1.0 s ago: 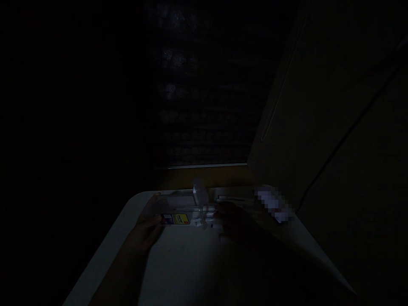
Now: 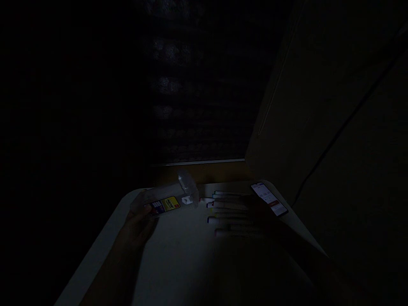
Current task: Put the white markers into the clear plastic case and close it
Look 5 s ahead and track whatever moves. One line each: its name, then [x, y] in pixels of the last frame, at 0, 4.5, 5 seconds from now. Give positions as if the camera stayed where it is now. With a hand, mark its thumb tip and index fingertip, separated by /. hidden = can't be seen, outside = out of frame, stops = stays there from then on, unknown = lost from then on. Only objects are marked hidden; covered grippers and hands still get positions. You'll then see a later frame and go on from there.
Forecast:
clear plastic case with hinged lid: [167, 200] [182, 216] [159, 209]
left hand: [155, 207]/[148, 193] [155, 200]/[175, 201] [158, 201]/[172, 200]

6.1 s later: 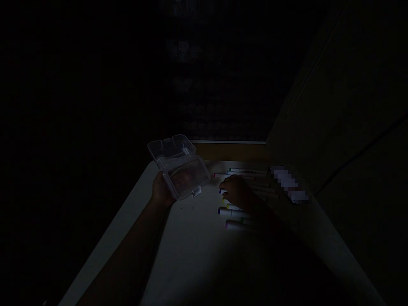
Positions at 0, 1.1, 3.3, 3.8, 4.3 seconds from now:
white marker with blue ends: [240, 193] [223, 179] [199, 179] stops
white marker with yellow ends: [243, 202] [243, 202] [245, 198] [256, 182] [227, 194]
right hand: [226, 193]/[221, 192] [237, 180]/[231, 169] [237, 200]/[231, 196] [258, 186]/[252, 161] [234, 194]/[229, 180]

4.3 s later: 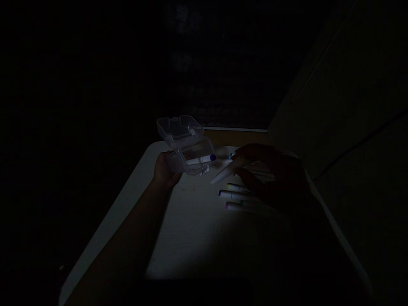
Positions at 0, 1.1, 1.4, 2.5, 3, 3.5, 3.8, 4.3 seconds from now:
white marker with yellow ends: [232, 167] [219, 161] [217, 163] [197, 163] [196, 164] [196, 165] hidden hidden
white marker with yellow ends: [247, 189] [247, 189] [247, 189] [248, 189] [242, 159] [238, 163] [235, 168] [221, 167]
right hand: [239, 168]/[233, 154] [236, 165]/[228, 160] [234, 168]/[227, 161] [233, 188]/[231, 188] [235, 168]/[227, 162] unknown

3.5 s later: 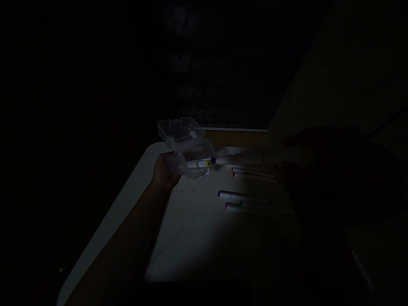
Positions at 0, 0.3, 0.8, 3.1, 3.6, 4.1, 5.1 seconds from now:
white marker with yellow ends: [241, 160] [238, 164] [223, 162] [192, 166] [188, 167] [184, 168] [184, 167]
white marker with pink-purple ends: [247, 209] [247, 209] [247, 209] [247, 209] [260, 206] [271, 203] [263, 200]

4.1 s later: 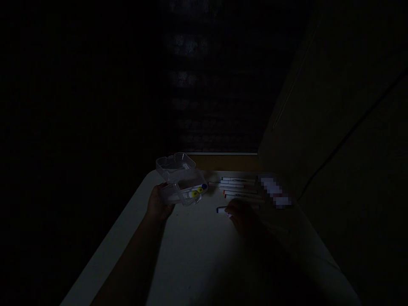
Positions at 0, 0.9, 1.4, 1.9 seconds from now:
white marker with pink-purple ends: [247, 219] [243, 218] [240, 201] [230, 185]
right hand: [232, 217]/[225, 213] [233, 218]/[225, 217] [244, 204]/[236, 198] [253, 182]/[244, 177]

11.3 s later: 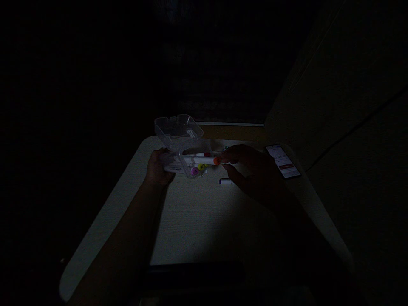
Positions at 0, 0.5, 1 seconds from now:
white marker with orange ends: [198, 160] [187, 160] [187, 160]
right hand: [227, 164]/[218, 160] [231, 161]/[226, 154] [240, 174]/[234, 167]

